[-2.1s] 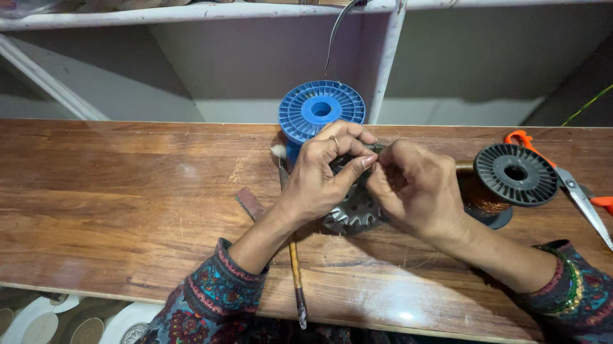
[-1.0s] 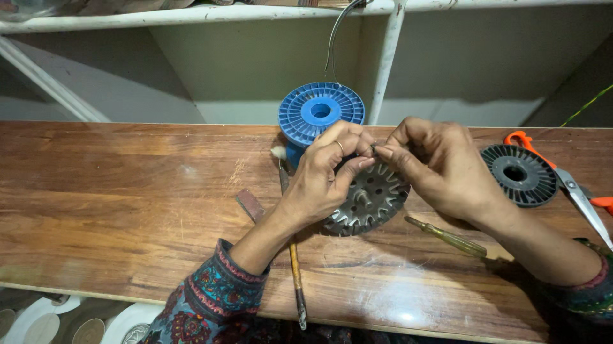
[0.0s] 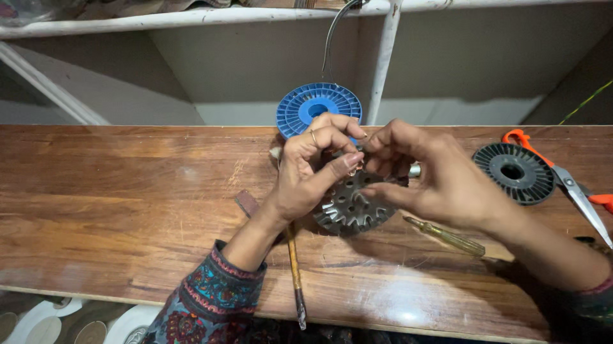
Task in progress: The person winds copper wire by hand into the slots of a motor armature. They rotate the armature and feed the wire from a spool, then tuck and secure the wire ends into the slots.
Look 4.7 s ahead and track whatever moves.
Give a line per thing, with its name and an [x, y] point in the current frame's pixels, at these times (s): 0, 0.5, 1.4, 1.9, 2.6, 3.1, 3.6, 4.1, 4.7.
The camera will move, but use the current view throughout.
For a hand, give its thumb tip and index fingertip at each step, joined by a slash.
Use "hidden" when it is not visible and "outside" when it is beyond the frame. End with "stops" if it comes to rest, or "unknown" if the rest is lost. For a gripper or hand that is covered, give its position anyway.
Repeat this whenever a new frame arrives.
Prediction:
thin copper wire strand: [364, 153] [366, 160] [367, 185] [350, 175] [337, 156] [360, 149] [351, 154] [352, 151] [353, 146]
left hand: [357, 162]/[354, 159] [357, 173]/[354, 165] [357, 214]/[351, 207] [348, 226]/[353, 219] [339, 160]/[336, 142] [353, 144]/[347, 142] [351, 137]/[343, 139] [344, 129]/[334, 131] [348, 121]/[338, 126]
right hand: [371, 191]/[371, 156] [362, 189]/[378, 171] [389, 171]/[391, 165] [364, 171]/[366, 158] [340, 151]/[344, 148] [376, 139]/[385, 111] [343, 193]/[345, 181] [367, 183]/[373, 179] [360, 177]/[362, 170]

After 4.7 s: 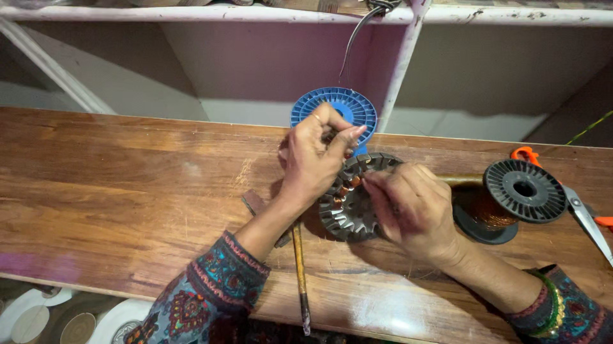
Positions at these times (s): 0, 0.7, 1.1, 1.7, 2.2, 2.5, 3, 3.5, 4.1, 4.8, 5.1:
thin copper wire strand: [362, 153] [360, 156] [371, 167] [369, 169] [372, 171] [370, 165] [373, 165] [365, 158] stops
left hand: [359, 127]/[348, 131] [350, 138]/[343, 138] [366, 161]/[366, 153] [365, 162]/[362, 159] [367, 168]/[367, 163] [366, 156]/[361, 156] [367, 156]/[366, 153] [363, 143]/[357, 145] [347, 154]/[348, 149] [354, 153]/[353, 149] [352, 153]/[353, 148]
right hand: [368, 184]/[372, 177] [372, 183]/[376, 177] [374, 184]/[380, 179] [372, 182]/[380, 179] [368, 179]/[379, 173] [370, 181]/[377, 177] [380, 173]/[386, 174] [373, 180]/[374, 180] [381, 186]/[391, 187] [380, 184]/[393, 174] [387, 183]/[390, 178]

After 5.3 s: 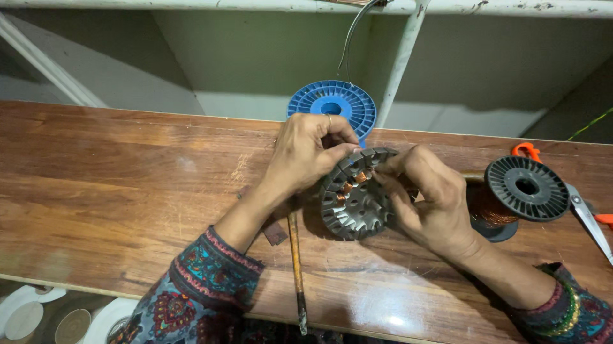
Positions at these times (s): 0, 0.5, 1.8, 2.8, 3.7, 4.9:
thin copper wire strand: [364, 156] [371, 153] [367, 151] [369, 143] [372, 143] [386, 128]
left hand: [355, 145]/[356, 140] [365, 143]/[364, 141] [365, 135]/[358, 132] [361, 124]/[352, 124] [362, 124]/[356, 121] [374, 158]/[366, 135]
right hand: [389, 181]/[391, 176] [380, 174]/[391, 169] [378, 196]/[374, 179] [389, 170]/[391, 166] [390, 170]/[395, 161] [403, 111]/[397, 107]

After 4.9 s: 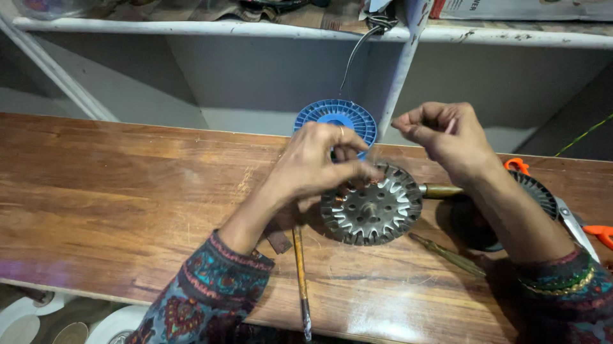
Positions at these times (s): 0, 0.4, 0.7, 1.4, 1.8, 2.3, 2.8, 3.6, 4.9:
thin copper wire strand: [384, 143] [399, 157] [393, 165] [405, 170] [393, 154] [384, 164] [385, 166] [401, 171] [370, 193]
left hand: [374, 171]/[366, 149] [391, 190]/[379, 159] [384, 187]/[384, 163] [380, 188]/[376, 165] [382, 203]/[374, 160] [381, 182]/[375, 168] [390, 194]/[376, 174] [379, 191]/[364, 172] [382, 199]/[373, 178]
right hand: [400, 127]/[395, 124] [421, 145]/[426, 142] [421, 167]/[432, 169] [422, 170]/[418, 166] [407, 143]/[418, 146] [395, 160]/[404, 161] [393, 160]/[406, 162] [415, 165]/[427, 164] [389, 201]/[387, 200]

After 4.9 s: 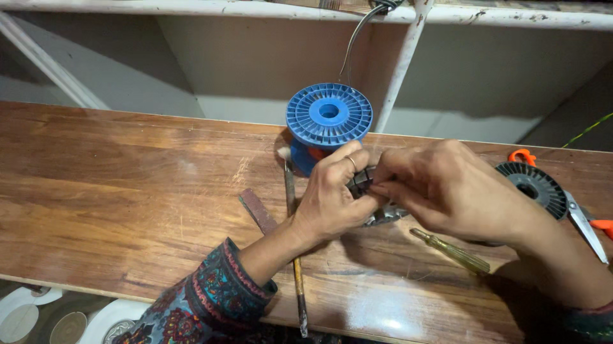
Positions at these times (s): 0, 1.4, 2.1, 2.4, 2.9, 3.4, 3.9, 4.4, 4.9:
round slotted metal motor armature: [372, 194] [385, 199] [374, 192] [373, 190] [373, 189] [372, 188] [369, 187] [368, 186] [376, 191]
thin copper wire strand: [370, 185] [387, 163] [390, 162] [397, 165] [400, 162] [404, 176] [377, 201] [368, 192] [373, 156]
left hand: [383, 192]/[373, 170] [395, 210]/[392, 157] [382, 189]/[360, 176] [381, 184]/[360, 173] [383, 184]/[361, 172] [378, 182]/[357, 174] [378, 179]/[368, 161] [384, 183]/[370, 159] [377, 176]/[374, 157]
right hand: [390, 194]/[388, 193] [389, 157]/[391, 156] [395, 156]/[412, 158] [414, 166]/[417, 167] [420, 166]/[422, 163] [410, 182]/[408, 176] [393, 218]/[381, 212] [380, 197]/[376, 198] [389, 156]/[390, 148]

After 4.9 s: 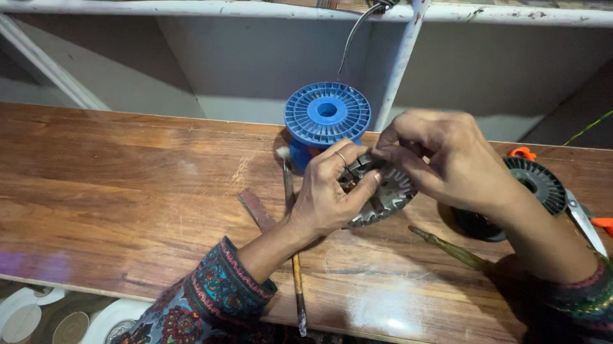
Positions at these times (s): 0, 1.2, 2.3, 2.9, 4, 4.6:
thin copper wire strand: [372, 155] [391, 150] [373, 188] [381, 168] [394, 139] [388, 163]
left hand: [376, 174]/[373, 156] [376, 181]/[363, 172] [387, 197]/[363, 162] [381, 178]/[357, 174] [389, 193]/[378, 163] [378, 182]/[370, 160]
right hand: [388, 155]/[388, 146] [397, 146]/[407, 152] [379, 204]/[380, 197] [393, 175]/[394, 172] [406, 132]/[414, 131] [405, 162]/[415, 160]

